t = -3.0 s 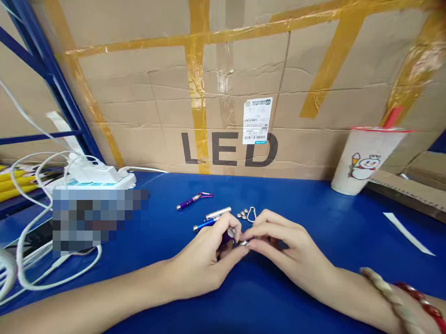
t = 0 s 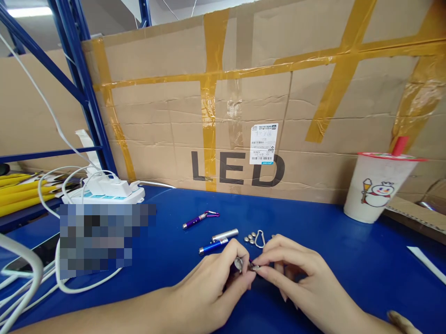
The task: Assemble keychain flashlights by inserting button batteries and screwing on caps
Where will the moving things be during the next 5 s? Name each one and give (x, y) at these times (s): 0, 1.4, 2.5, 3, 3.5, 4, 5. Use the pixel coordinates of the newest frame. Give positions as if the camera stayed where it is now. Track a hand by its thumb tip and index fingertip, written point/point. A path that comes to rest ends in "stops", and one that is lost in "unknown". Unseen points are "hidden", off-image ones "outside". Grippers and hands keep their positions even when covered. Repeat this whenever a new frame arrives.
purple flashlight body: (237, 265) (237, 262) (246, 266) (249, 273) (247, 265) (245, 258) (250, 278)
stack of button batteries: (252, 267) (249, 267) (252, 262) (256, 272) (253, 270) (256, 259) (261, 279)
left hand: (250, 272)/(247, 276) (244, 272)/(243, 274) (251, 264)/(261, 270) (250, 273)/(268, 271) (250, 271)/(268, 262) (246, 257)/(255, 269) (249, 278)/(253, 288)
right hand: (255, 266)/(248, 268) (253, 271)/(247, 272) (259, 262)/(257, 266) (257, 275)/(261, 278) (256, 273)/(261, 278) (260, 264)/(255, 257) (261, 283)/(266, 289)

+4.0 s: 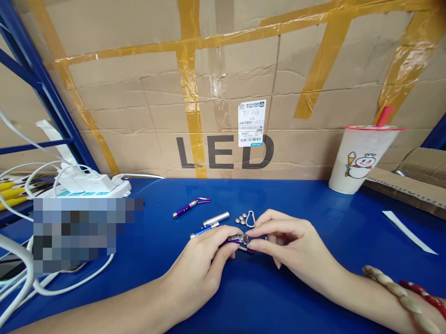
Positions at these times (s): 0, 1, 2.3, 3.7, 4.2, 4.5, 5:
purple flashlight body: (234, 239) (240, 257) (234, 245) (236, 243) (239, 252) (239, 255) (236, 253)
stack of button batteries: (245, 239) (250, 258) (241, 242) (245, 243) (247, 253) stops
left hand: (235, 238)/(245, 248) (238, 258)/(243, 267) (241, 247)/(252, 233) (235, 244)/(245, 253) (237, 254)/(245, 261) (239, 257)/(245, 263) (239, 255)/(240, 261)
right hand: (248, 243)/(244, 237) (248, 262)/(255, 266) (242, 244)/(255, 252) (246, 249)/(242, 247) (246, 252)/(254, 266) (243, 259)/(260, 267) (239, 262)/(261, 262)

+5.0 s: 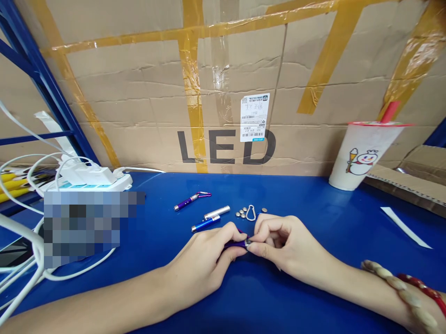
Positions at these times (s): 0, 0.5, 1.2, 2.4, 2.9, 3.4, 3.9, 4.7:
purple flashlight body: (236, 244) (233, 237) (213, 217) (227, 233) (231, 227) (234, 233) (233, 231) (230, 227)
cap with purple carabiner: (241, 232) (241, 232) (241, 232) (242, 246) (247, 216) (245, 221) (244, 220) (250, 221)
stack of button batteries: (247, 243) (245, 234) (217, 205) (231, 230) hidden hidden hidden hidden
left hand: (240, 246)/(240, 251) (240, 239)/(245, 241) (235, 223)/(221, 225) (241, 236)/(231, 246) (238, 229)/(240, 235) (242, 235)/(240, 241) (241, 232)/(242, 235) (240, 227)/(236, 221)
right hand: (240, 252)/(261, 253) (244, 235)/(253, 243) (244, 244)/(243, 250) (244, 253)/(243, 263) (254, 218)/(245, 227) (252, 225)/(237, 224) (251, 222)/(237, 225) (244, 226)/(236, 222)

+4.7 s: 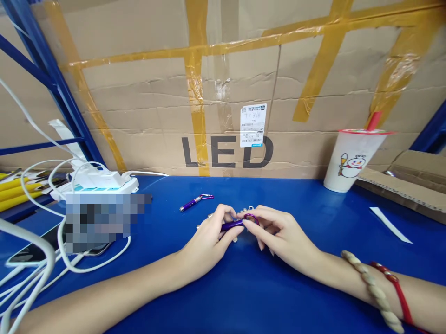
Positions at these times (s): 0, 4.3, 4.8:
purple flashlight body: (233, 225) (267, 202) (268, 203)
purple flashlight with carabiner: (194, 202) (264, 197) (264, 198)
right hand: (245, 223)/(238, 221) (264, 200)/(267, 197) (267, 201)/(269, 199)

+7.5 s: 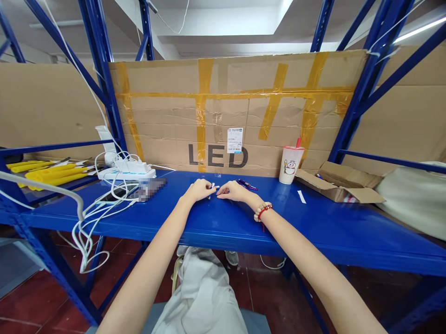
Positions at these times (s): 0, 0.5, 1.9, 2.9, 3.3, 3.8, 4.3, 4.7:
right hand: (218, 197)/(216, 197) (219, 194)/(218, 197) (218, 185)/(218, 185) (221, 188)/(220, 186) (221, 192)/(220, 192) (221, 193)/(220, 193) (220, 190)/(220, 191) (217, 183)/(216, 183)

